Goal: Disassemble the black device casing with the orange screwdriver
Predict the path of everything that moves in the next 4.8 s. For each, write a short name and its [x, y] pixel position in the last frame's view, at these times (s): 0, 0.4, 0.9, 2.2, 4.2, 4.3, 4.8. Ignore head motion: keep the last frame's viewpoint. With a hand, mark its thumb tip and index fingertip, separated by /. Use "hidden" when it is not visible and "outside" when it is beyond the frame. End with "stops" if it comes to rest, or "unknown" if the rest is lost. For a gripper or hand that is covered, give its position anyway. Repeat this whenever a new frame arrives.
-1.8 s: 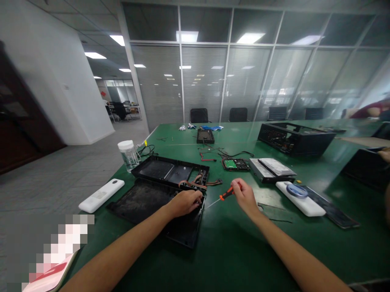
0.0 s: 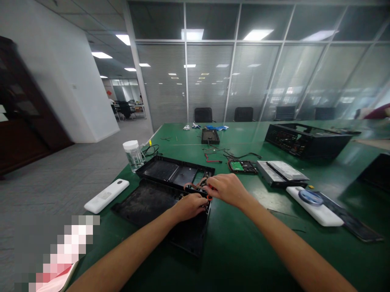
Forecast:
orange-handled screwdriver: [210, 195] [210, 195] [214, 190] [230, 182] hidden [227, 201] [221, 202]
black casing with ribbon cables: [175, 174] [175, 174] [175, 174] [175, 174] [172, 211] [170, 218] [165, 214]
black cover panel with gold strip: [163, 212] [163, 211] [164, 211] [163, 211] [186, 178] stops
left hand: [204, 211]/[206, 208] [204, 211]/[207, 207] [204, 211]/[207, 208] [206, 213]/[209, 212] [174, 246]/[177, 246] [171, 254]/[174, 257] [178, 202]/[184, 197]
right hand: [207, 187]/[211, 189] [208, 185]/[213, 187] [210, 189]/[213, 187] [241, 174]/[235, 180] [223, 200]/[216, 189] [235, 197]/[227, 188] [218, 207]/[216, 204]

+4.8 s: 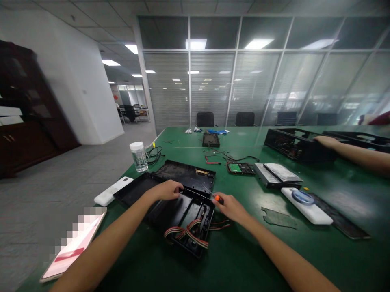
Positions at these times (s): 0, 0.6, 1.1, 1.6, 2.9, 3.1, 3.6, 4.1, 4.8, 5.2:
orange-handled screwdriver: [217, 198] [215, 199] [219, 193] [226, 188] [220, 193] [220, 194] [220, 194] [219, 194] [211, 190] [210, 187]
black casing with ribbon cables: [166, 208] [165, 205] [163, 201] [162, 201] [162, 201] [163, 201] [162, 201] [162, 202] [162, 201] [164, 199]
left hand: [178, 197]/[183, 193] [184, 191]/[186, 192] [203, 196]/[206, 196] [204, 199]/[206, 201] stops
right hand: [214, 202]/[213, 200] [213, 203]/[211, 200] [216, 195]/[217, 190] [223, 191]/[223, 187] [233, 185]/[229, 192] [232, 186]/[229, 191] [232, 187]/[229, 192] [232, 186]/[229, 192] [212, 181]/[218, 183] [210, 177]/[216, 179]

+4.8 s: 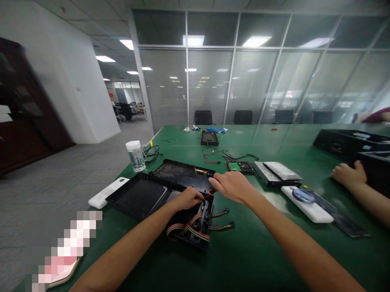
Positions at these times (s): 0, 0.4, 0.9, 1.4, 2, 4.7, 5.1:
orange-handled screwdriver: [212, 191] [211, 187] [210, 187] [209, 187] [209, 186] hidden [234, 201]
black casing with ribbon cables: [161, 203] [163, 200] [163, 201] [163, 202] [162, 202] [175, 172] [175, 172]
black cover panel with gold strip: [183, 174] [183, 174] [183, 174] [183, 174] [183, 174] [174, 209] [163, 211]
left hand: [202, 202]/[206, 203] [201, 201]/[205, 202] [202, 202]/[206, 203] [202, 202]/[205, 203] [201, 202]/[204, 203] [173, 240]/[173, 240] [164, 239]/[167, 238]
right hand: [213, 181]/[219, 183] [211, 177]/[217, 179] [208, 175]/[215, 179] [208, 175]/[214, 179] [206, 179]/[213, 181] [206, 194]/[202, 186] [232, 196]/[227, 189]

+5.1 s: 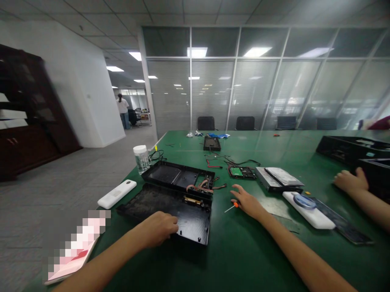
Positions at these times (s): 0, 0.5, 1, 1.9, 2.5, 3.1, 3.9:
orange-handled screwdriver: [235, 204] [236, 199] [237, 197] [237, 187] [225, 198] [220, 197] [212, 189]
left hand: [169, 238]/[171, 237] [204, 211]/[204, 209] [205, 208]/[206, 209] [206, 206]/[206, 209] [205, 206]/[205, 201] [205, 206]/[210, 196] [204, 206]/[209, 199]
right hand: [234, 200]/[229, 193] [234, 196]/[231, 194] [235, 194]/[232, 195] [237, 194]/[238, 193] [234, 193]/[233, 197] [222, 191]/[227, 195] [210, 179]/[218, 183]

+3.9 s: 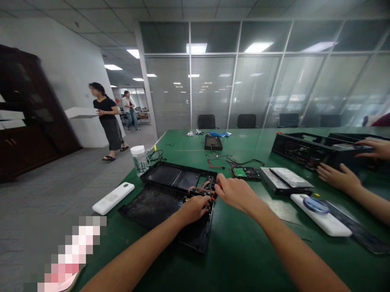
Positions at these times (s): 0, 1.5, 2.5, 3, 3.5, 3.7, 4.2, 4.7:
orange-handled screwdriver: [215, 195] [227, 218] [233, 204] [235, 200] [234, 198] [234, 198] [236, 196] [237, 195]
black casing with ribbon cables: [179, 178] [179, 178] [182, 195] [168, 217] [164, 212] stops
black cover panel with gold strip: [168, 213] [167, 212] [181, 188] [186, 180] stops
left hand: [207, 211]/[211, 204] [205, 208]/[213, 199] [180, 218]/[182, 216] [162, 247]/[166, 247] [189, 206]/[192, 201] [192, 202]/[190, 205] [205, 206]/[207, 208] [206, 208]/[207, 209]
right hand: [214, 184]/[221, 187] [219, 221]/[214, 223] unknown

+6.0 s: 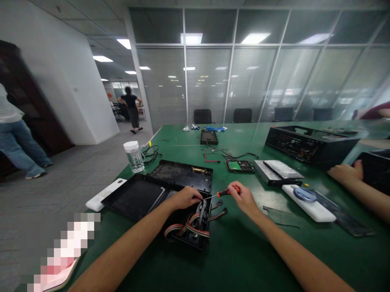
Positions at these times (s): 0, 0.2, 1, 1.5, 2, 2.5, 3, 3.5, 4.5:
orange-handled screwdriver: [221, 194] [220, 194] [205, 188] [205, 186] [207, 183] [245, 196] [207, 268] [192, 262] hidden
black cover panel with gold strip: [181, 174] [181, 174] [181, 174] [181, 174] [181, 174] [181, 174] [183, 174] [182, 175] [168, 206]
left hand: [200, 202]/[204, 201] [200, 201]/[204, 201] [199, 201]/[203, 203] [199, 201]/[203, 202] [199, 201]/[202, 202] [180, 201]/[185, 197] [182, 184]/[183, 182] [185, 188]/[183, 185] [166, 233]/[168, 232]
right hand: [229, 188]/[228, 190] [229, 188]/[228, 190] [201, 176]/[209, 179] [202, 177]/[209, 177] [206, 172]/[211, 177] [229, 202]/[232, 207] [222, 268]/[206, 244] [210, 266]/[200, 250] [208, 197]/[199, 191]

